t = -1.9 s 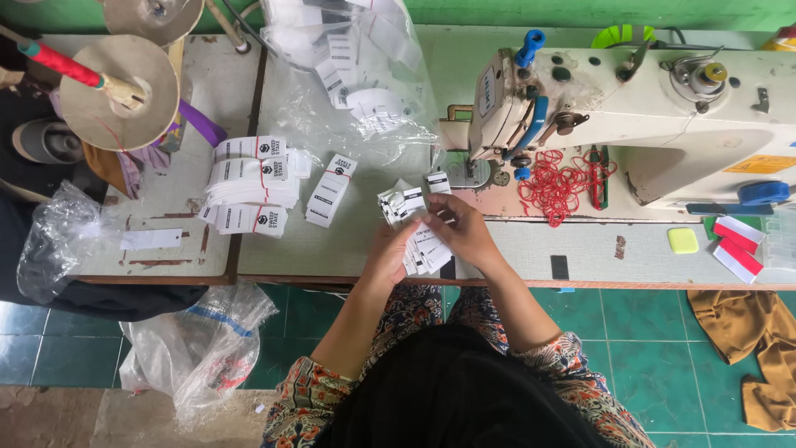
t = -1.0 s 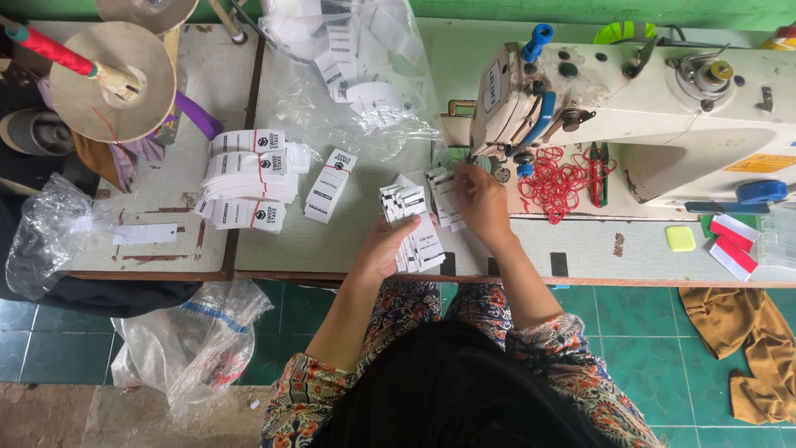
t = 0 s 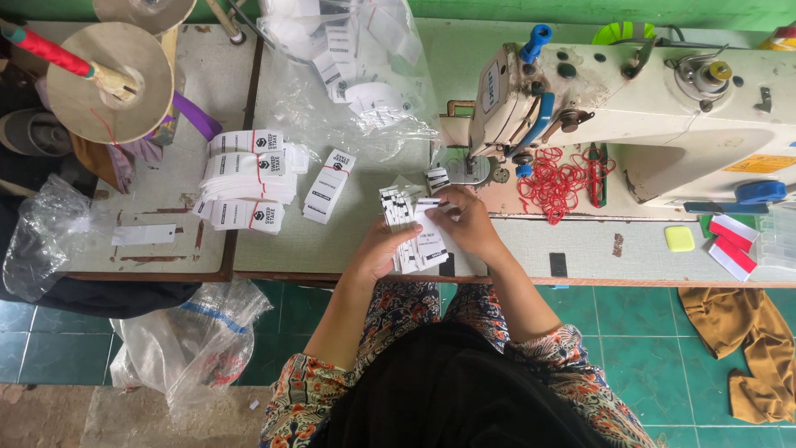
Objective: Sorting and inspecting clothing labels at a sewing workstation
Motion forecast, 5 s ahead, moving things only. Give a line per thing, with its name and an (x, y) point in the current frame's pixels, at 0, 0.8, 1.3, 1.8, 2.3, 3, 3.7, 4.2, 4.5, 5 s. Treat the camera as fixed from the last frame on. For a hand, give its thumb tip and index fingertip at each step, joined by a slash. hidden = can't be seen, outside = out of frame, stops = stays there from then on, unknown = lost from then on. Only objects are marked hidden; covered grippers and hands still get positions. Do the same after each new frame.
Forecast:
bunch of white clothing labels: (412, 228) (411, 227) (413, 225) (390, 219) (397, 221) (407, 224) stops
white printed label: (430, 228) (446, 206) hidden hidden hidden hidden hidden hidden hidden hidden
white printed label: hidden (426, 227) (429, 220) (454, 203) hidden hidden hidden hidden hidden hidden
left hand: (427, 234)/(424, 221) (424, 231)/(420, 218) (430, 224)/(424, 212) (407, 216)/(396, 208) (421, 215)/(410, 210) (428, 225)/(418, 212) stops
right hand: (431, 213)/(430, 203) (438, 200)/(437, 192) (427, 208)/(431, 200) (458, 191)/(460, 188) (427, 209)/(429, 191) (425, 208)/(423, 189) (424, 207)/(424, 189) (425, 208)/(421, 190) (422, 205)/(421, 183) (433, 206)/(431, 185)

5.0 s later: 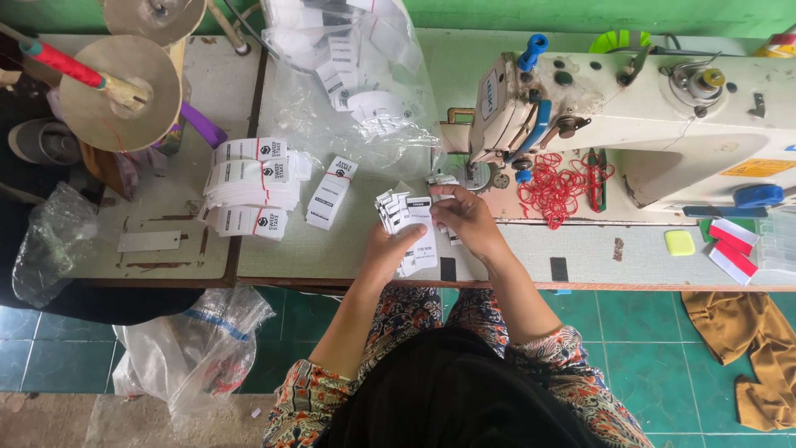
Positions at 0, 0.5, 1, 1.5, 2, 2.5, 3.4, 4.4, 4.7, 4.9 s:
white printed label: (422, 231) (420, 234) (423, 234) (459, 198) (448, 212) hidden hidden hidden hidden hidden
white printed label: hidden hidden hidden (406, 215) (418, 214) (452, 206) hidden hidden hidden hidden
white printed label: hidden hidden hidden hidden hidden (409, 216) (452, 212) hidden hidden hidden
white printed label: hidden hidden hidden hidden hidden hidden hidden (432, 219) (447, 208) (448, 212)
left hand: (431, 231)/(421, 220) (433, 228)/(420, 228) (432, 228)/(421, 228) (412, 211)/(402, 211) (427, 210)/(414, 209) (409, 210)/(403, 209) (408, 215)/(402, 209) (428, 222)/(419, 219) (430, 219)/(420, 219) (423, 221)/(415, 219)
right hand: (435, 212)/(432, 191) (432, 213)/(431, 198) (438, 210)/(428, 208) (463, 187)/(462, 189) (448, 192)/(451, 193) (459, 196)/(462, 195) (456, 204)/(459, 195) (435, 205)/(436, 191) (445, 204)/(448, 190) (448, 205)/(451, 183)

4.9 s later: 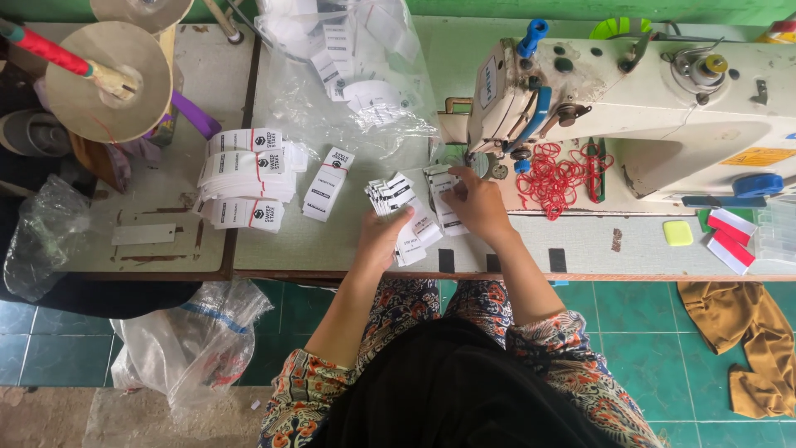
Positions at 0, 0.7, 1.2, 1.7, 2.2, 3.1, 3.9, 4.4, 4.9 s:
white printed label: hidden (409, 218) (420, 209) (448, 199) (445, 195) hidden hidden hidden hidden
white printed label: hidden hidden hidden (405, 199) (410, 202) (449, 198) hidden hidden hidden
left hand: (421, 212)/(412, 209) (413, 196)/(402, 192) (413, 202)/(400, 201) (414, 198)/(400, 199) (422, 204)/(408, 205) (419, 206)/(405, 205) (416, 198)/(407, 194) (424, 207)/(410, 201) (416, 197)/(411, 207)
right hand: (446, 196)/(449, 173) (421, 218)/(415, 211) (424, 211)/(425, 209) (460, 206)/(459, 200) (433, 211)/(456, 178) (455, 187)/(456, 181) (448, 183)/(457, 170) (420, 213)/(417, 185) (424, 207)/(418, 182)

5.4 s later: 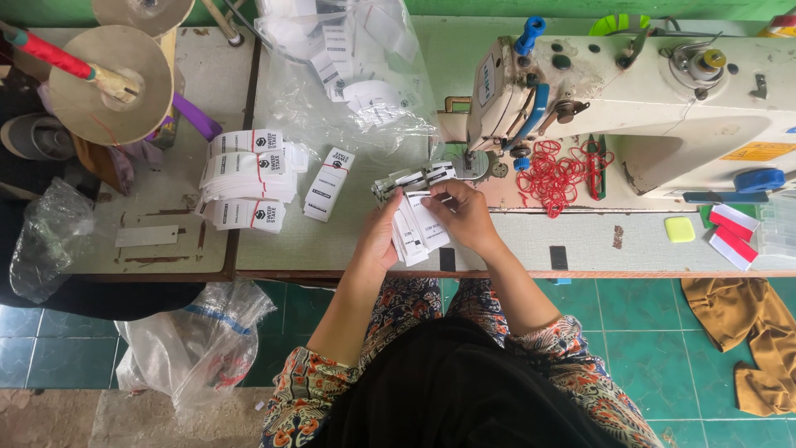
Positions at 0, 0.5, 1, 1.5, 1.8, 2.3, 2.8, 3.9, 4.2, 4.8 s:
white printed label: (428, 218) (450, 199) hidden hidden hidden hidden hidden hidden hidden hidden
white printed label: hidden hidden hidden hidden hidden (418, 220) (421, 223) (418, 221) (440, 197) hidden
left hand: (408, 192)/(410, 199) (409, 199)/(401, 195) (417, 200)/(402, 194) (414, 194)/(399, 190) (418, 202)/(403, 194) stops
right hand: (426, 201)/(428, 194) (449, 184)/(454, 174) (411, 220)/(412, 185) (416, 214)/(419, 193) (418, 208)/(424, 183) (418, 209)/(419, 184) (425, 212)/(420, 191) (422, 207)/(420, 190) (453, 176)/(449, 172) (436, 200)/(442, 168)

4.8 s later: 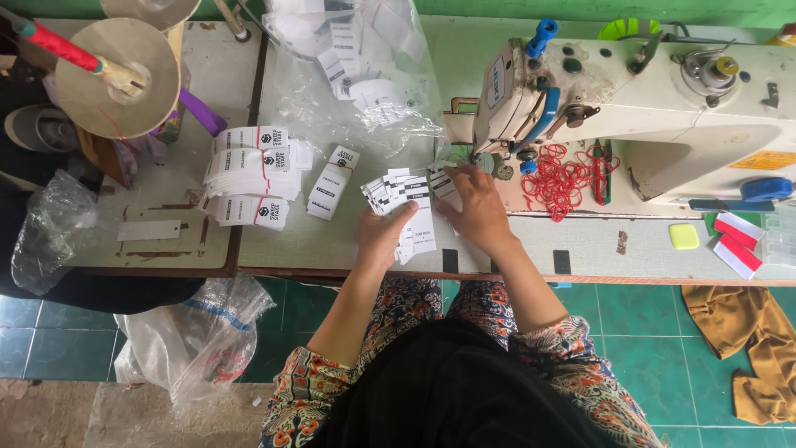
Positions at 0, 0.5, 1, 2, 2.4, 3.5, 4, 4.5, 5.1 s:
white printed label: (420, 215) (426, 220) (454, 199) hidden hidden hidden hidden hidden hidden
white printed label: hidden hidden (427, 213) (454, 206) hidden hidden hidden hidden hidden
white printed label: hidden hidden hidden (411, 213) (443, 204) hidden hidden hidden hidden
right hand: (441, 201)/(448, 169) (425, 206)/(423, 187) (461, 178)/(462, 176) (454, 181)/(461, 174) (450, 188)/(450, 187) (434, 200)/(431, 188) (438, 194)/(435, 188) (433, 187)/(439, 172) (430, 196)/(433, 184)

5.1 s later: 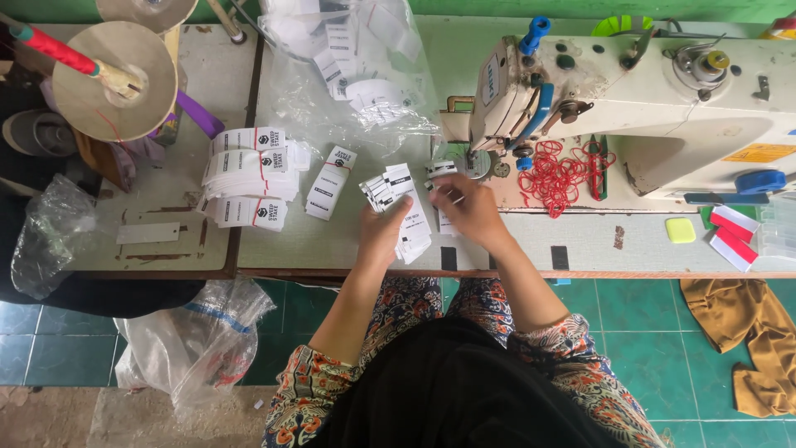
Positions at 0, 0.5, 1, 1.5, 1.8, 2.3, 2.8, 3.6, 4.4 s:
white printed label: hidden hidden (415, 196) (421, 204) (424, 203) (452, 202) hidden hidden hidden
white printed label: hidden hidden hidden hidden hidden hidden hidden (417, 214) (447, 191)
right hand: (429, 195)/(431, 183) (422, 211)/(427, 198) (420, 207)/(428, 195) (425, 194)/(428, 171) (430, 186)/(429, 183) (453, 183)/(457, 179) (418, 202)/(423, 195) (416, 189)/(417, 172) (457, 168)/(453, 170)

